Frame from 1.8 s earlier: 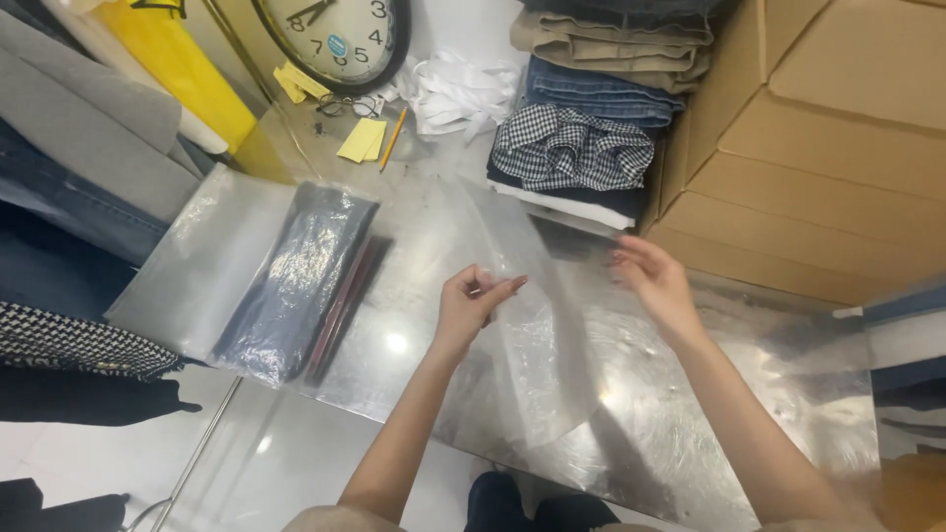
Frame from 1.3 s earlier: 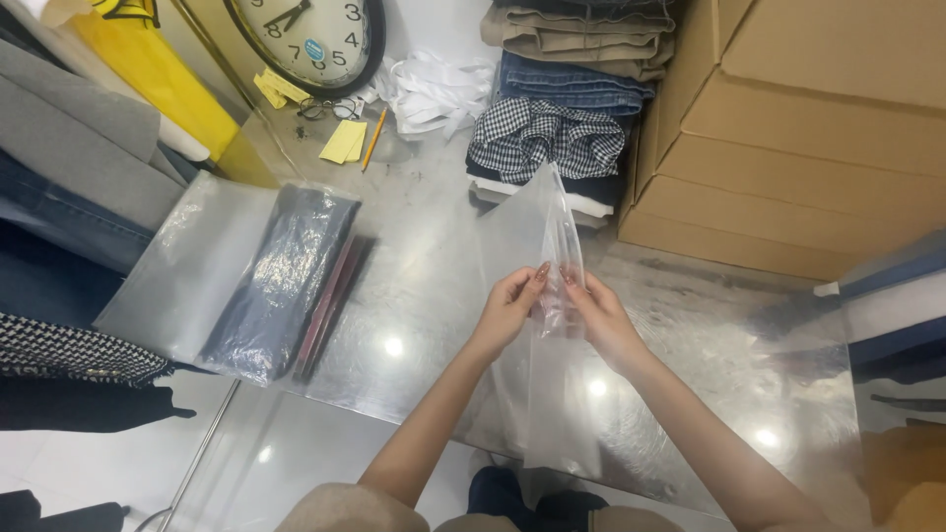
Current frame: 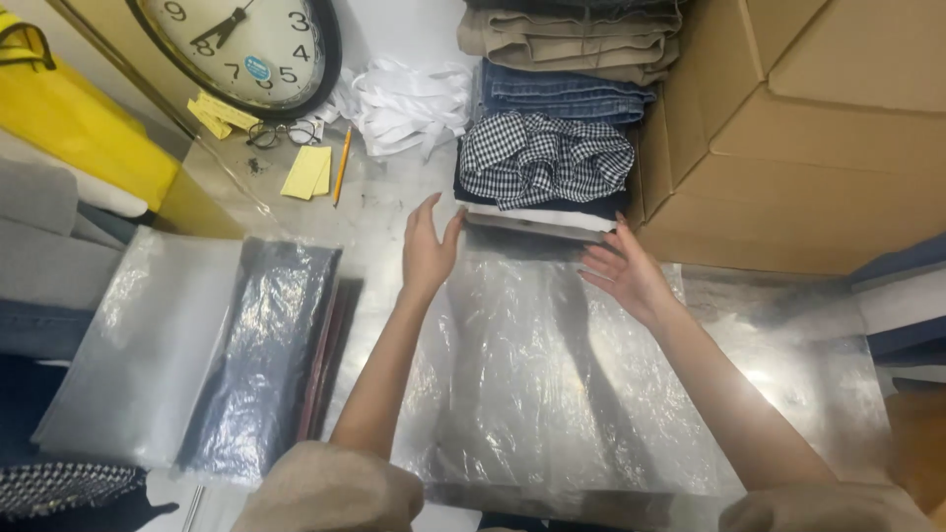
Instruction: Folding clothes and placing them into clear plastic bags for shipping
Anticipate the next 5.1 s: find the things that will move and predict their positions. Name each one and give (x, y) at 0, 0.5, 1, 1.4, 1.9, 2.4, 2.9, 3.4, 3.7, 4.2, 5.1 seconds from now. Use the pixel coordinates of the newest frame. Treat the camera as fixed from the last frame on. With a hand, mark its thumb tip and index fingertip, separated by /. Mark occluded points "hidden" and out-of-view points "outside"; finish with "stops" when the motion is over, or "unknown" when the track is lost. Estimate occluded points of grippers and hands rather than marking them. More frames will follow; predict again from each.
black and white gingham top: (544, 158) (551, 156) (550, 160) (551, 163) (551, 166) (586, 193) (615, 282) (658, 288) (687, 279) (771, 323) (826, 372)
left hand: (457, 214)/(435, 195) (545, 203)/(540, 136) (543, 216)/(539, 155) (532, 204)/(571, 128) (548, 229)/(556, 164) (505, 180)/(491, 156) (590, 275)/(583, 262) (622, 311)/(605, 279) (681, 316)/(639, 258) (768, 378)/(736, 304) (680, 370)/(659, 367)
right hand: (621, 221)/(605, 236) (609, 135)/(579, 181) (573, 154)/(597, 193) (577, 158)/(595, 184) (563, 157)/(580, 191) (617, 186)/(604, 194) (631, 248)/(650, 250) (835, 279)/(718, 263) (758, 290)/(813, 241) (807, 298)/(770, 299) (839, 336)/(816, 345)

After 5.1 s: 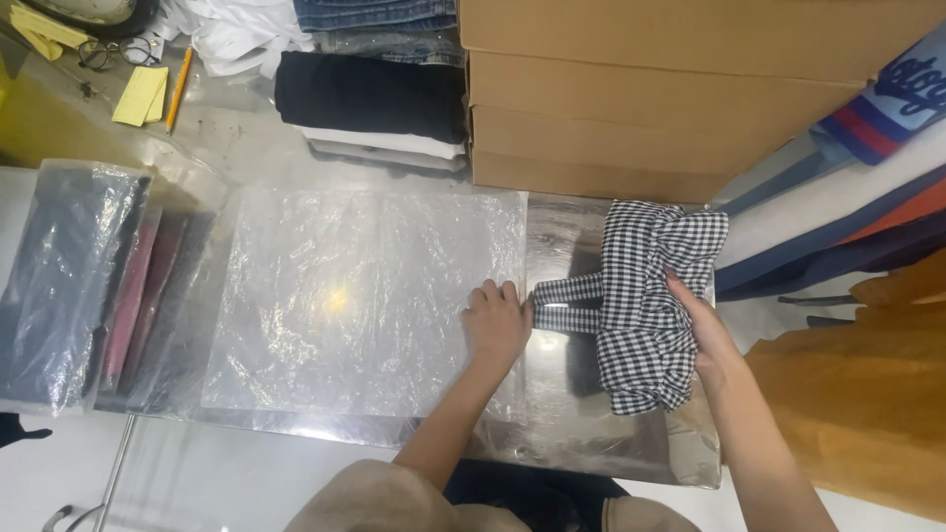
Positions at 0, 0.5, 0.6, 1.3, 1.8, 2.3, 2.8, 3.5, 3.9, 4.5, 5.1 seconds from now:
clear plastic bag: (370, 303) (361, 309) (359, 311) (332, 316) (280, 340) (306, 309) (339, 324) (332, 316) (340, 309) (334, 309) (319, 323)
black and white gingham top: (650, 306) (623, 319) (584, 328) (516, 365) (411, 294) (330, 297) (287, 279) (227, 288) (237, 266) (219, 268) (205, 286)
left hand: (528, 306)/(507, 303) (508, 309)/(491, 307) (501, 328)/(494, 312) (433, 312)/(430, 313) (451, 380)/(442, 364) (354, 392)/(367, 392) (280, 393)/(324, 390) (284, 361)/(309, 369) (307, 372)/(324, 379) (285, 374)/(309, 377) (294, 398)/(303, 398)
right hand: (663, 268)/(650, 279) (633, 283)/(634, 273) (579, 285)/(581, 269) (484, 340)/(490, 328) (424, 287)/(438, 272) (305, 273)/(347, 264) (290, 242)/(355, 257) (264, 275)/(333, 254) (266, 272)/(290, 266) (284, 292)/(297, 267) (484, 251)/(496, 252)

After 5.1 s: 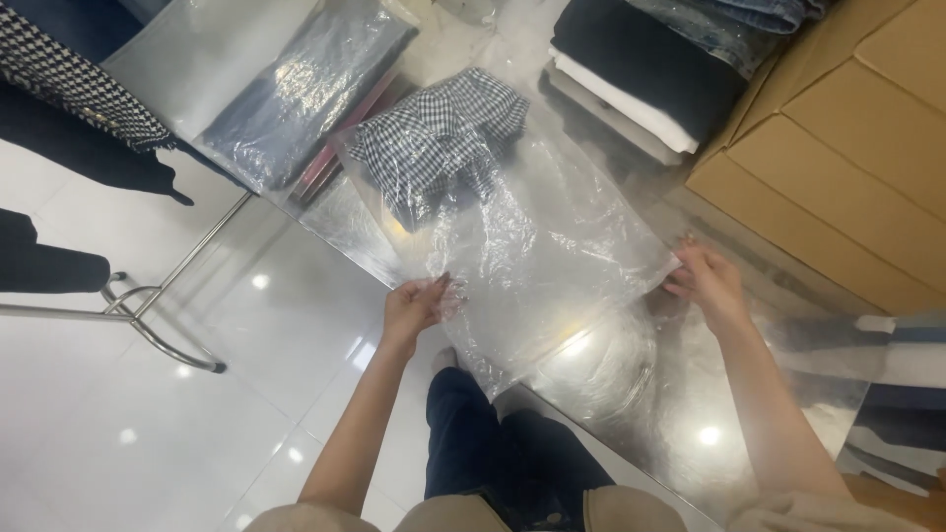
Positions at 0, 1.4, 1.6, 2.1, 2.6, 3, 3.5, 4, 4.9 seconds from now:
clear plastic bag: (503, 229) (500, 257) (500, 253) (511, 241) (516, 147) (516, 16) (516, 168) (510, 211) (518, 203)
black and white gingham top: (436, 145) (475, 177) (474, 175) (492, 158) (511, 75) outside (520, 181) (515, 242) (514, 238)
left hand: (441, 282)/(440, 286) (400, 241)/(402, 239) (394, 223)/(409, 235) (382, 182)/(390, 181) (366, 74)/(370, 83) outside/(351, 23) (415, 233)/(417, 242) (396, 241)/(397, 235) (479, 184)/(487, 161)
right hand: (685, 244)/(681, 250) (593, 205)/(582, 212) (583, 195)/(575, 205) (629, 153)/(623, 153) (684, 82)/(672, 82) outside (644, 177)/(640, 180) (643, 206)/(643, 201) (484, 188)/(483, 195)

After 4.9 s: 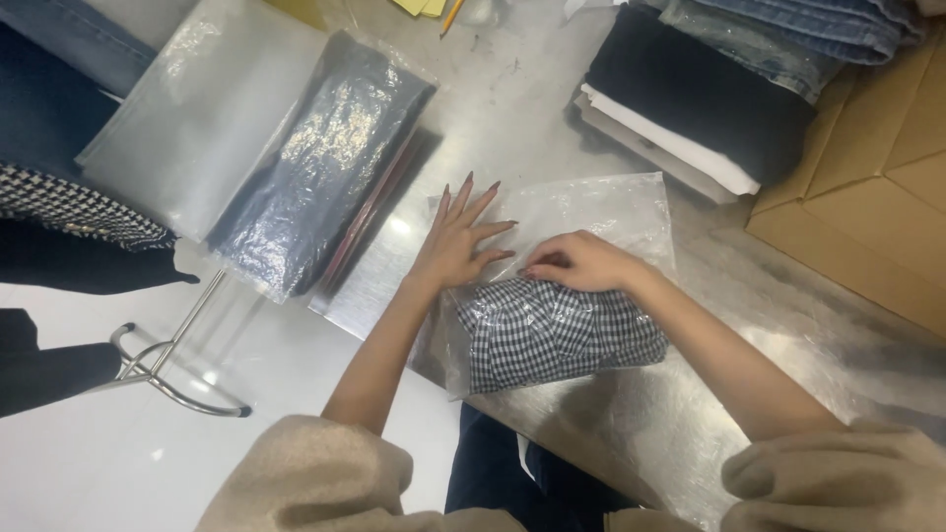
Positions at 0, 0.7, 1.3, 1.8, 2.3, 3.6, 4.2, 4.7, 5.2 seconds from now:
clear plastic bag: (559, 281) (557, 290) (551, 293) (554, 290) (557, 285) (569, 301) (571, 280) (568, 248) (571, 235)
black and white gingham top: (562, 331) (569, 337) (564, 346) (563, 352) (580, 348) (579, 353) (579, 304) (568, 251) (564, 236)
left hand: (510, 255)/(516, 226) (504, 254)/(515, 218) (557, 252)/(574, 231) (566, 260)/(579, 228) (554, 330)/(553, 287) (491, 460)/(505, 350) (477, 333)/(502, 280) (478, 258)/(477, 241) (471, 223)/(461, 236)
right hand: (521, 271)/(518, 272) (481, 311)/(484, 313) (564, 282)/(567, 280) (576, 306)/(578, 307) (567, 325)/(561, 302) (678, 395)/(661, 321) (679, 302)/(667, 282) (705, 179)/(698, 169) (684, 184)/(681, 186)

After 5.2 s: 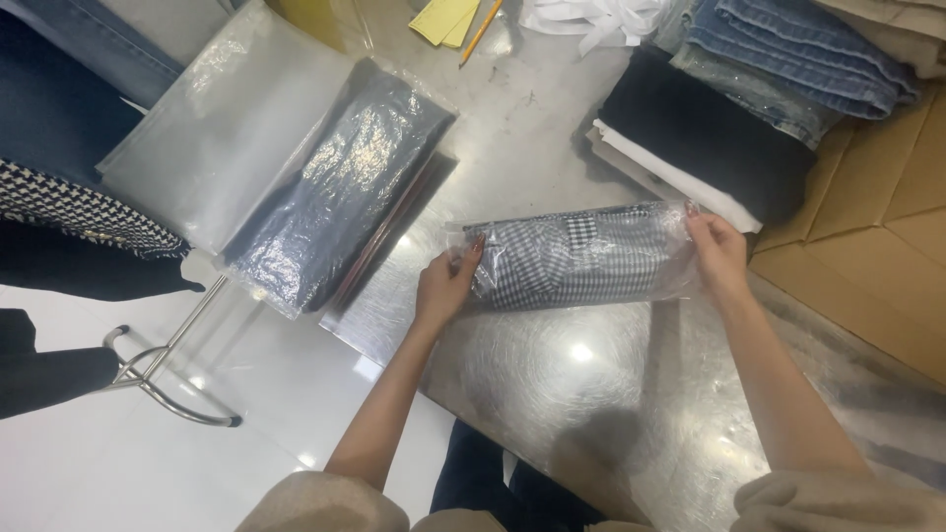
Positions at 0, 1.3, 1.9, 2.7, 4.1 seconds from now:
clear plastic bag: (579, 259) (574, 258) (579, 259) (571, 256) (342, 189)
black and white gingham top: (573, 259) (562, 259) (564, 259) (562, 256) (342, 185)
left hand: (484, 242)/(472, 253) (453, 221)/(455, 223) (452, 232)/(462, 238) (459, 228)/(434, 237) (261, 251)/(250, 240)
right hand: (690, 214)/(687, 215) (681, 210)/(669, 217) (661, 227)/(667, 230) (692, 228)/(690, 228) (390, 38)/(415, 27)

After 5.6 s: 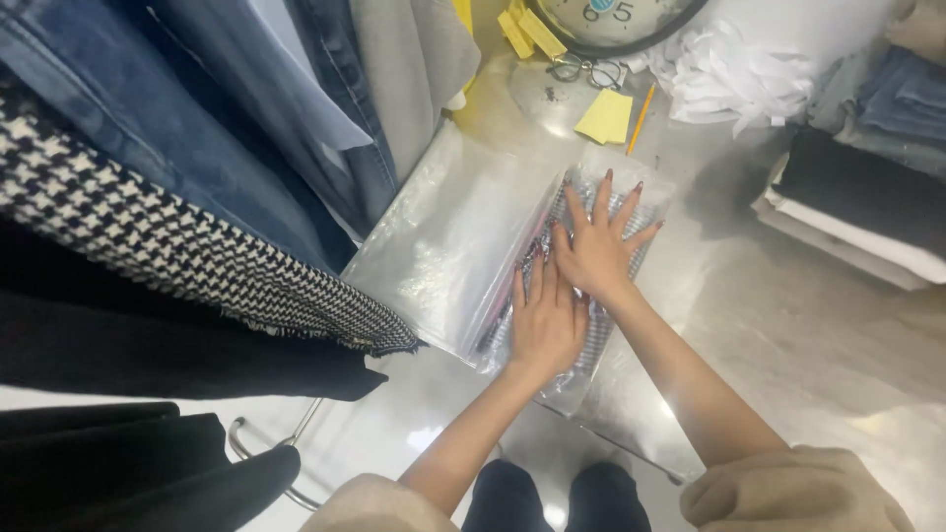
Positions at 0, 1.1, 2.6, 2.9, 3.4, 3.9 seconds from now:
clear plastic bag: (451, 244) (457, 234) outside outside outside (840, 398)
left hand: (583, 303)/(568, 262) (505, 283)/(492, 253) (925, 413)/(867, 405) (929, 416)/(911, 402) outside (757, 270)/(736, 226)
right hand: (557, 228)/(568, 189) (580, 237)/(584, 209) outside outside outside outside

